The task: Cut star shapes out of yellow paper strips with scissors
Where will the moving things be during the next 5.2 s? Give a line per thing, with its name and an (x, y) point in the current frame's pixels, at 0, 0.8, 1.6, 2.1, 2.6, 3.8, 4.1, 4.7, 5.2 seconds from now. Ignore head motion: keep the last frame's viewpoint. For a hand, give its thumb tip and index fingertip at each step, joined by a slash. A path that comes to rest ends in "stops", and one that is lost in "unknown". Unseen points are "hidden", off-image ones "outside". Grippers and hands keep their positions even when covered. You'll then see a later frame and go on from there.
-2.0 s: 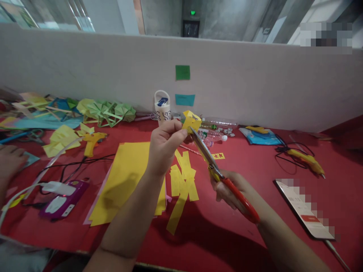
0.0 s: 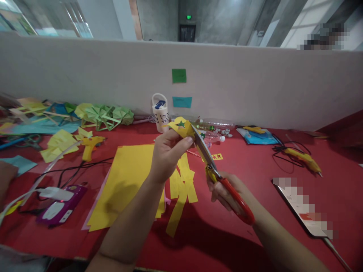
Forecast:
yellow paper strip with star cutouts: (182, 126) (182, 124) (190, 118) (193, 127) (193, 130) (191, 134) (190, 135) (190, 126) (189, 127)
left hand: (192, 138)/(195, 141) (188, 136)/(189, 142) (184, 129)/(184, 134) (183, 132)/(183, 136) (182, 135)/(182, 139) (181, 137)/(178, 142) (181, 137)/(178, 142) (185, 139)/(182, 146) (187, 140)/(182, 147)
right hand: (210, 181)/(213, 192) (204, 185)/(218, 192) (206, 180)/(215, 190) (209, 183)/(218, 189) (206, 186)/(219, 191) (208, 186)/(220, 194) (209, 185)/(220, 192) (205, 186)/(219, 191) (204, 188)/(216, 192)

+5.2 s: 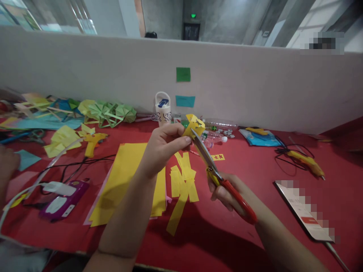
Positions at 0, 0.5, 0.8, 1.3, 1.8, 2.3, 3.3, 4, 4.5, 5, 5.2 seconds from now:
yellow paper strip with star cutouts: (195, 125) (194, 126) (194, 126) (197, 127) (206, 128) (203, 141) (191, 142) (191, 143) (204, 135) stops
left hand: (192, 139)/(187, 146) (192, 139)/(187, 145) (191, 140)/(188, 146) (188, 137)/(187, 142) (189, 133)/(186, 142) (185, 131)/(184, 135) (183, 136)/(182, 141) (183, 135)/(181, 140) (189, 136)/(186, 140) (192, 139)/(185, 146) (192, 139)/(185, 146)

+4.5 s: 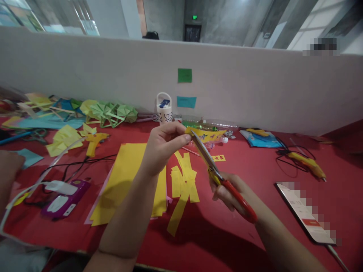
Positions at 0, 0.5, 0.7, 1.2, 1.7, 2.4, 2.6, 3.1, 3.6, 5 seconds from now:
yellow paper strip with star cutouts: (206, 135) (205, 136) (206, 135) (204, 135) (210, 146) (191, 136) (190, 139) (190, 141) (190, 142) (191, 133)
left hand: (191, 137)/(187, 140) (193, 139)/(186, 146) (193, 139)/(187, 146) (194, 138)/(186, 146) (189, 135)/(186, 140) (186, 131)/(185, 137) (185, 134)/(184, 141) stops

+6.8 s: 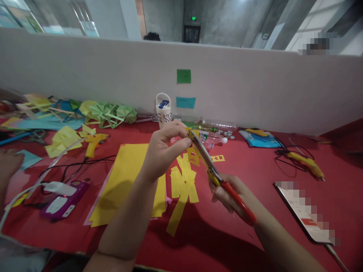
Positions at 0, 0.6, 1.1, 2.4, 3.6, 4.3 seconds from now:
red-handled scissors: (217, 176) (217, 177) (226, 164) (242, 143) (236, 154) (222, 171)
yellow paper strip with star cutouts: (193, 150) (193, 149) (195, 150) (214, 153) stops
left hand: (190, 140)/(184, 149) (190, 139)/(184, 148) (194, 139)/(193, 147) (213, 176)/(210, 180) (189, 178)/(191, 174) (187, 171)/(187, 169)
right hand: (206, 187)/(219, 194) (204, 188)/(216, 195) (213, 174)/(218, 183) (232, 156)/(238, 158) (222, 158)/(225, 164) (210, 175)/(215, 181)

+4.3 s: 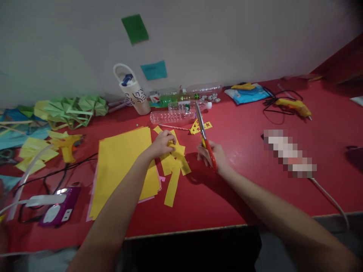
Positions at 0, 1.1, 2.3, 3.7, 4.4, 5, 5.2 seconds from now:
red-handled scissors: (205, 139) (215, 136) (209, 150) (201, 163) stops
yellow paper strip with pencil outlines: (176, 150) (190, 141) (164, 138) (158, 140) stops
left hand: (175, 149)/(174, 146) (206, 161)/(201, 154) (180, 144)/(180, 149) (175, 147)/(174, 148) stops
right hand: (194, 146)/(201, 151) (199, 144)/(205, 152) (201, 162)/(210, 163) (194, 173)/(207, 177) stops

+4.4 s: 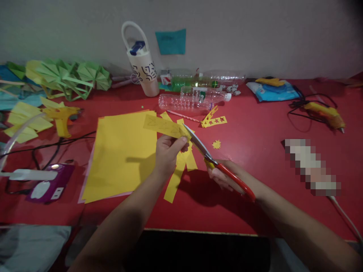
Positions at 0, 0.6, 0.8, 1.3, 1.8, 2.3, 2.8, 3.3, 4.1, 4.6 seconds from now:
yellow paper strip with pencil outlines: (166, 126) (166, 126) (166, 126) (165, 129) (166, 128) (172, 143) (172, 145) (171, 145) (170, 114) (170, 113)
left hand: (186, 138)/(185, 139) (185, 139)/(185, 139) (186, 138)/(185, 139) (185, 137)/(182, 144) (185, 137)/(180, 147) (188, 135)/(186, 150) (190, 137)/(186, 152) (190, 136)/(187, 152) (177, 129)/(177, 134) (179, 131)/(178, 135)

